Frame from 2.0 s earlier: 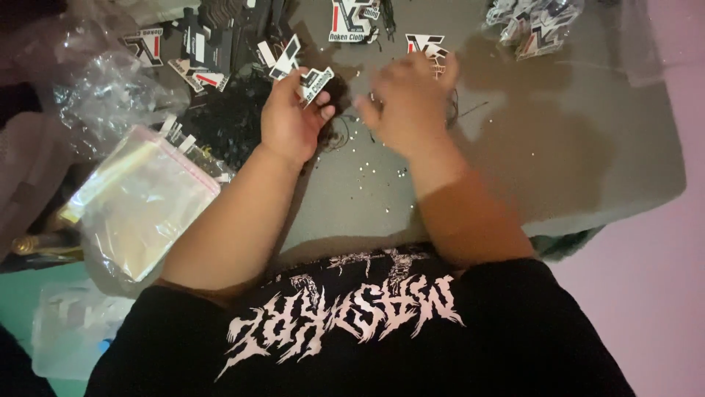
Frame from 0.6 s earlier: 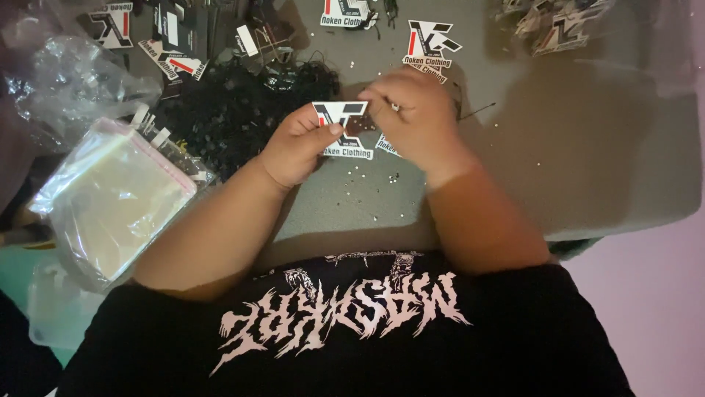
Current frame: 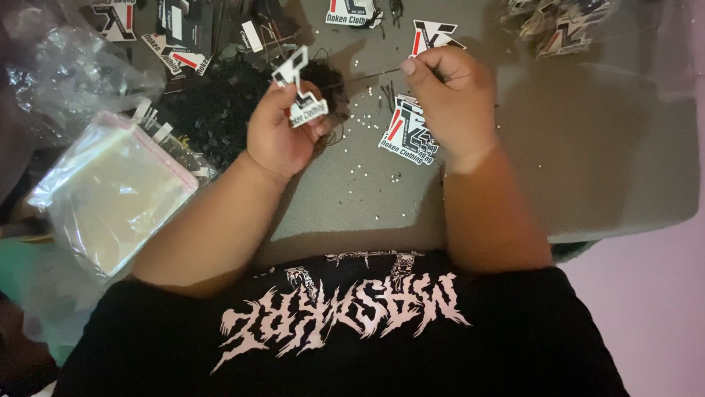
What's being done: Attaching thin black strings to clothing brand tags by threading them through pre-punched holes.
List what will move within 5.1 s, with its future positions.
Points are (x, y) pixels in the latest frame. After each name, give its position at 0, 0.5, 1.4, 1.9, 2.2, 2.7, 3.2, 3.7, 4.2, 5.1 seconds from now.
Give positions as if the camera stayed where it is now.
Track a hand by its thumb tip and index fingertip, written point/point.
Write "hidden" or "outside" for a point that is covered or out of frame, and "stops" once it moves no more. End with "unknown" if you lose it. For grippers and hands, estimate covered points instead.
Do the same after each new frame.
die-cut Noken Clothing tag: (300, 88) (285, 78) (308, 82) (321, 93) (324, 92) (339, 119) (344, 123) stops
thin black string: (380, 73) (391, 65) (431, 76) (380, 95) (372, 85) (356, 116) (352, 123) (356, 123) (350, 122) (358, 117)
left hand: (295, 89)/(298, 96) (279, 83)/(284, 84) (300, 91)/(310, 89) (316, 100)/(316, 94) (317, 104)/(314, 99) (334, 122)/(326, 93) (345, 126)/(352, 115) (342, 123)/(344, 128) (340, 123)/(344, 138) (348, 131)/(345, 111)
right hand: (408, 61)/(413, 79) (430, 43)/(433, 73) (439, 61)/(439, 83) (372, 101)/(367, 84) (377, 91)/(379, 74) (351, 119)/(345, 111) (354, 123)/(351, 123) (352, 124)/(352, 126) (346, 121)/(347, 122) (364, 113)/(365, 118)

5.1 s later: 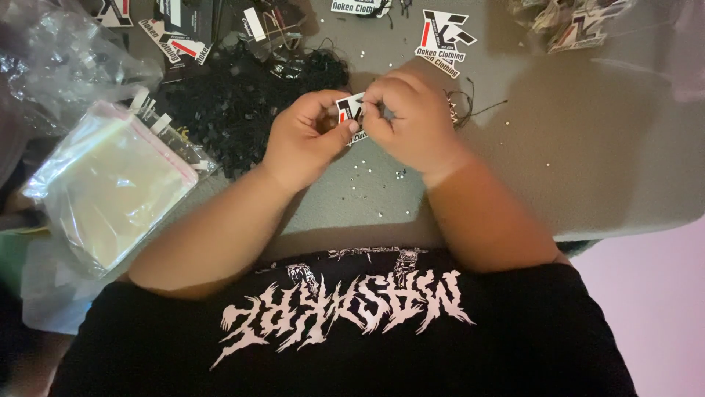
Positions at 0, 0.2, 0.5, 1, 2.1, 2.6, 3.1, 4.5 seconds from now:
die-cut Noken Clothing tag: (352, 116) (354, 117) (353, 117) (354, 111) (350, 115) (355, 118) (353, 117) (324, 125)
left hand: (355, 125)/(353, 104) (354, 126)/(356, 104) (350, 124)/(355, 113) (352, 124)/(352, 122) (349, 121)/(348, 106) (352, 122)/(353, 108) (348, 124)/(349, 110) (322, 116)/(344, 110)
right hand: (373, 107)/(373, 112) (371, 107)/(375, 114) (370, 110)/(375, 118) (362, 112)/(362, 111) (362, 102)/(361, 106) (366, 108)/(368, 109) (367, 105)/(371, 116) (363, 123)/(363, 133)

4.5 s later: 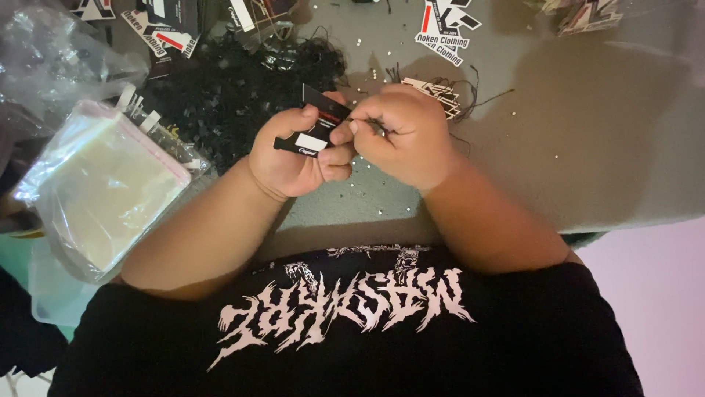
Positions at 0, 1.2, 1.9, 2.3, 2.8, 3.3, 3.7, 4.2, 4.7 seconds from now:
die-cut Noken Clothing tag: (315, 122) (337, 133) (342, 136) (341, 139) (346, 153) (349, 128) (348, 118) (347, 116) (332, 110)
thin black string: (359, 120) (365, 115) hidden hidden hidden hidden hidden hidden (387, 75)
left hand: (313, 112)/(337, 106) (337, 122)/(352, 108) (341, 130)/(356, 107) (342, 139)/(353, 114) (345, 150)/(348, 122) (346, 128)/(341, 105) (346, 122)/(340, 100) (346, 122)/(338, 115) (330, 105)/(328, 90)
right hand: (357, 119)/(357, 130) (375, 110)/(371, 117) (372, 113)/(369, 117) (379, 116)/(373, 124) (366, 123)/(366, 134) (356, 109)/(355, 123) (352, 104)/(354, 119) (355, 105)/(355, 118) (390, 82)/(385, 84)

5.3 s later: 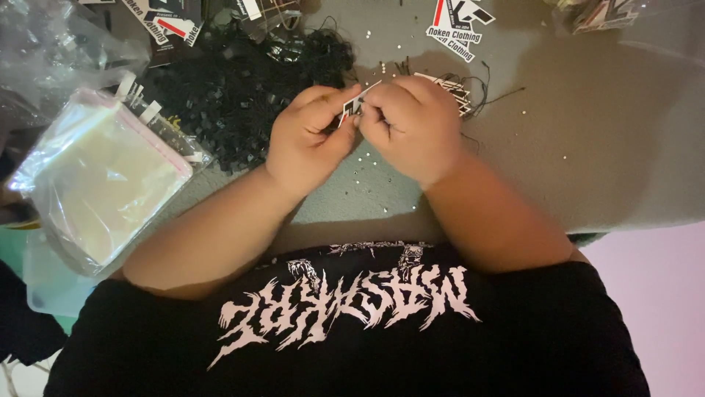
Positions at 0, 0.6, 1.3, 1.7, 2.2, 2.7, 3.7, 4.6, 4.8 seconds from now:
die-cut Noken Clothing tag: (357, 107) (353, 109) (325, 125) (342, 125) (349, 130) (352, 129) (341, 132) (298, 84) (307, 89)
thin black string: (402, 69) (404, 67) (365, 105) (376, 106) (377, 108) (376, 107) (393, 79) (394, 56) (434, 65)
left hand: (352, 120)/(356, 89) (346, 106)/(338, 79) (314, 119)/(361, 96) (345, 115)/(364, 81) (350, 122)/(366, 102) (352, 123)/(364, 103) (342, 132)/(367, 107) (294, 77)/(329, 60) (306, 83)/(340, 68)
right hand: (376, 103)/(377, 110) (409, 77)/(405, 77) (373, 106)/(375, 114) (382, 106)/(384, 116) (383, 109)/(384, 117) (384, 106)/(383, 111) (401, 82)/(394, 92) (423, 58)/(427, 73) (469, 61)/(478, 68)

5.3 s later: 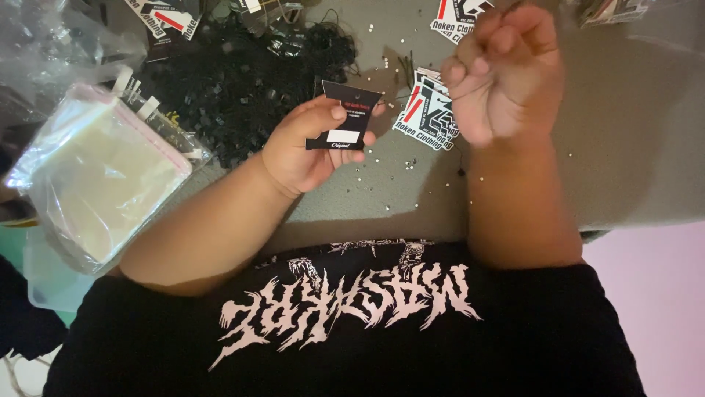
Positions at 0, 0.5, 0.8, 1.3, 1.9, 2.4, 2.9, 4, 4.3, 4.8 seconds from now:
die-cut Noken Clothing tag: (345, 116) (343, 114) (347, 116) (351, 117) (348, 115) (354, 122) (365, 121) (356, 110) (351, 112) (356, 114)
thin black string: (488, 46) (457, 53) (377, 95) (377, 101) (375, 98) (380, 100) hidden hidden hidden hidden
left hand: (346, 114)/(373, 108) (345, 111)/(373, 105) (350, 112)/(368, 100) (356, 112)/(365, 96) (349, 105)/(365, 101) (355, 115)/(368, 99) (365, 125)/(374, 104) (357, 110)/(352, 99) (350, 108)/(338, 75) (353, 105)/(354, 92)
right hand: (490, 35)/(504, 39) (452, 47)/(452, 53) (382, 94)/(378, 99) (382, 102)/(381, 102) (375, 101)/(376, 105) (386, 106)/(383, 110) (389, 112)/(387, 119) (388, 95)/(363, 92) (369, 101)/(358, 103) (362, 102)/(359, 94)

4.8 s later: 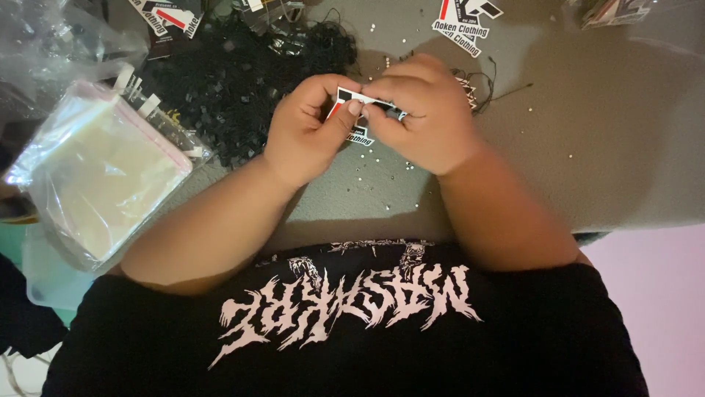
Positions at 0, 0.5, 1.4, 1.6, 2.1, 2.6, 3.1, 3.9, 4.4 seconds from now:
thin black string: hidden (371, 98) (451, 73) (483, 86) (425, 99) (379, 109) (374, 103) (368, 118) (369, 122)
left hand: (355, 104)/(357, 91) (354, 118)/(365, 100) (354, 118)/(363, 107) (353, 117)/(363, 105) (351, 118)/(360, 105) (358, 128)/(366, 114) (356, 118)/(359, 103) stops
right hand: (365, 102)/(362, 93) (375, 96)/(374, 100) (449, 61)/(451, 63) (489, 50)/(495, 58) (395, 104)/(394, 85) (383, 111)/(379, 118) (385, 102)/(379, 103) (375, 112)/(380, 108) (375, 123)/(374, 111)

